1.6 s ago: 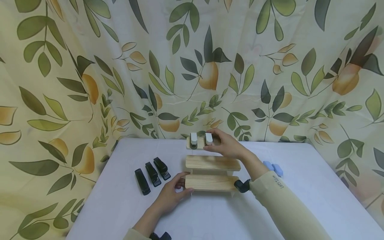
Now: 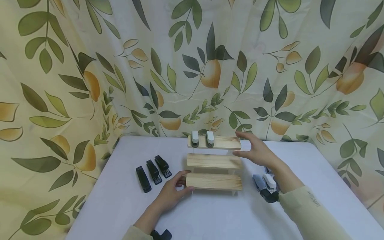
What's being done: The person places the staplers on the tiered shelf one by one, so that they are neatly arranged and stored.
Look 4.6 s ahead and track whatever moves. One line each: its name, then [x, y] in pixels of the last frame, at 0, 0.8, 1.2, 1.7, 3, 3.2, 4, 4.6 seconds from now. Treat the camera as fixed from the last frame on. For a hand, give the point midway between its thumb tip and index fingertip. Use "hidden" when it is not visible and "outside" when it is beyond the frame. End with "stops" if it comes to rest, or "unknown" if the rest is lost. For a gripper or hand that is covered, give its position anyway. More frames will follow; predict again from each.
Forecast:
right hand: [241, 142] [249, 153] [252, 160] [255, 167] [261, 180] stops

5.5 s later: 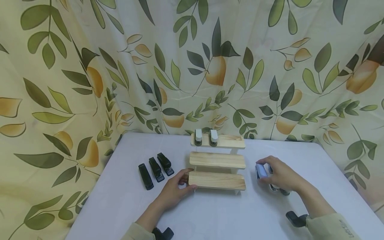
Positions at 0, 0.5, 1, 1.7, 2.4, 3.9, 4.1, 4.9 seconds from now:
light blue stapler: [262, 171] [260, 166] [258, 159] [255, 150] [248, 145] [232, 139] [230, 139] [228, 139]
right hand: [263, 171] [262, 165] [260, 158] [257, 149] [251, 145] [235, 139] [233, 138] [231, 138]

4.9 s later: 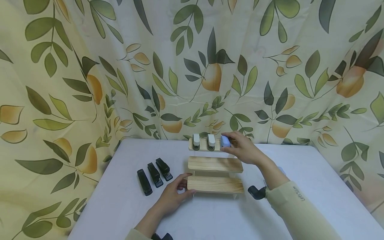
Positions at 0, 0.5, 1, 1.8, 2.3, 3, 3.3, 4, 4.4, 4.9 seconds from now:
right hand: [228, 141] [227, 140] [227, 140] [228, 141] [233, 142] [246, 146] [251, 151] [257, 163] [265, 172] [273, 179]

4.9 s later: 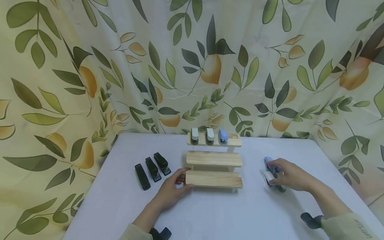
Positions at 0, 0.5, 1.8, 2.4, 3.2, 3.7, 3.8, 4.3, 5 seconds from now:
white stapler: [268, 178] [270, 178] [269, 178] [269, 179] [269, 175] [267, 171] [266, 169] [261, 164] [255, 156]
right hand: [273, 173] [274, 177] [272, 178] [271, 179] [272, 174] [270, 169] [269, 169] [264, 164] [259, 155]

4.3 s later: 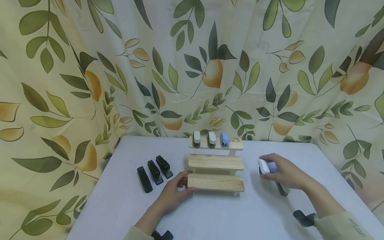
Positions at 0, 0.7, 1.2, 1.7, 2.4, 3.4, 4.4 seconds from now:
white stapler: [263, 167] [257, 158] [253, 151] [246, 144] [239, 140] stops
right hand: [266, 167] [261, 158] [257, 151] [251, 143] [243, 139] stops

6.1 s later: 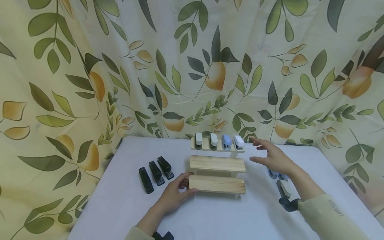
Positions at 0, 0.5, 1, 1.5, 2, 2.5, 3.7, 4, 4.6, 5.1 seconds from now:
light blue stapler: [273, 173] [273, 173] [273, 173] [273, 173] [273, 173] [272, 169] [271, 171] [270, 170] [270, 167] [266, 165]
right hand: [256, 148] [262, 153] [269, 156] [276, 164] [277, 168] [277, 168] [275, 169] [275, 169] [273, 167] [270, 165]

